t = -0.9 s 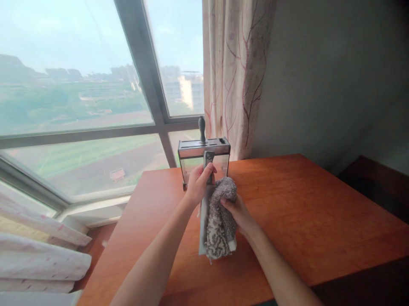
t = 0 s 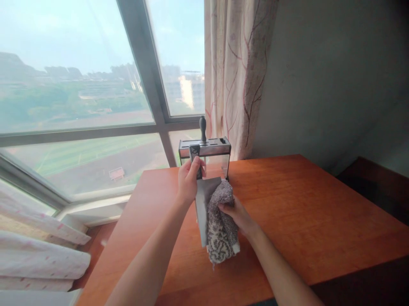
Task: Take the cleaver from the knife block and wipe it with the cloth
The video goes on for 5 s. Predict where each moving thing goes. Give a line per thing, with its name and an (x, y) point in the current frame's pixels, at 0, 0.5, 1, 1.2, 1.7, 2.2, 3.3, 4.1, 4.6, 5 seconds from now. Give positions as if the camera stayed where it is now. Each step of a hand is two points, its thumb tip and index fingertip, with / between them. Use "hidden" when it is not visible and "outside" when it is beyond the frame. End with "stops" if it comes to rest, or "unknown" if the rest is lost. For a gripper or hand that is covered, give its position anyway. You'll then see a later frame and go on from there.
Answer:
steel cleaver with dark handle: (203, 195) (204, 196) (203, 196) (195, 193) (202, 197) (205, 199) (198, 196) (199, 195) (187, 178) (194, 178)
fluffy gray patterned cloth: (221, 220) (220, 226) (219, 226) (219, 234) (221, 233) (218, 222) (219, 239) (218, 235) (218, 228) (218, 210)
left hand: (198, 157)/(204, 167) (201, 160)/(207, 167) (199, 159)/(204, 167) (183, 154)/(189, 160) (199, 159)/(203, 167) (209, 165)/(212, 173) (192, 156)/(196, 163) (193, 155)/(198, 163) (156, 152)/(168, 157) (164, 162)/(174, 165)
right hand: (216, 206)/(216, 198) (218, 205)/(216, 201) (216, 203)/(213, 201) (212, 213)/(208, 209) (216, 206)/(211, 204) (220, 198)/(215, 197) (214, 212)/(208, 209) (216, 210)/(210, 207) (218, 207)/(215, 203) (231, 190)/(223, 186)

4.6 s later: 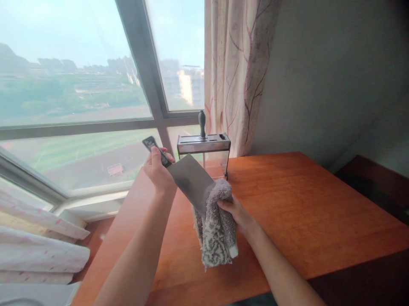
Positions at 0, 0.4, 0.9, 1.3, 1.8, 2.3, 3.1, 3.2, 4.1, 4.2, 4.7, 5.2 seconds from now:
steel cleaver with dark handle: (185, 174) (193, 173) (203, 179) (201, 179) (200, 176) (199, 181) (199, 178) (197, 178) (199, 176) (199, 176) (195, 173) (198, 175)
fluffy gray patterned cloth: (217, 224) (217, 206) (234, 193) (231, 193) (226, 198) (234, 193) hidden hidden (237, 185) (237, 185) (236, 186) (233, 189)
left hand: (154, 147)/(166, 152) (162, 157)/(173, 161) (181, 173)/(185, 181) (179, 177)/(184, 188) (179, 178)/(183, 186) (178, 180)/(180, 189) (178, 179)/(183, 188) (178, 180)/(181, 188) (180, 179)/(182, 189) (179, 179)/(182, 188) (173, 176)/(176, 188) (176, 177)/(181, 187)
right hand: (217, 203)/(213, 199) (230, 186)/(222, 183) (245, 179)/(241, 178) (240, 179)/(237, 178) (235, 183)/(233, 182) (246, 183)/(243, 179) unknown

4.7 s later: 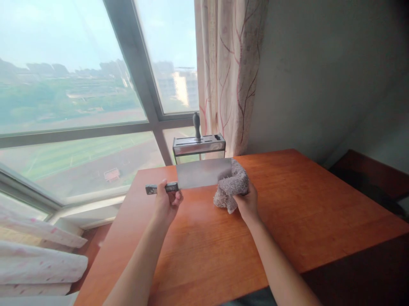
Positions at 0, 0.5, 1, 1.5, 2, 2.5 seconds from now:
steel cleaver with dark handle: (190, 175) (193, 176) (213, 177) (215, 177) (208, 174) (220, 178)
fluffy gray patterned cloth: (232, 185) (228, 189) (235, 187) (230, 188) (241, 181) (224, 192)
left hand: (168, 179)/(172, 190) (172, 180)/(177, 190) (193, 187)/(203, 195) (193, 190)/(202, 203) (188, 184)/(196, 201) (202, 192)/(210, 205)
right hand: (230, 191)/(235, 179) (229, 187)/(234, 178) (249, 183)/(244, 176) (238, 185)/(234, 178) (248, 181)/(246, 174) (227, 192)/(227, 184)

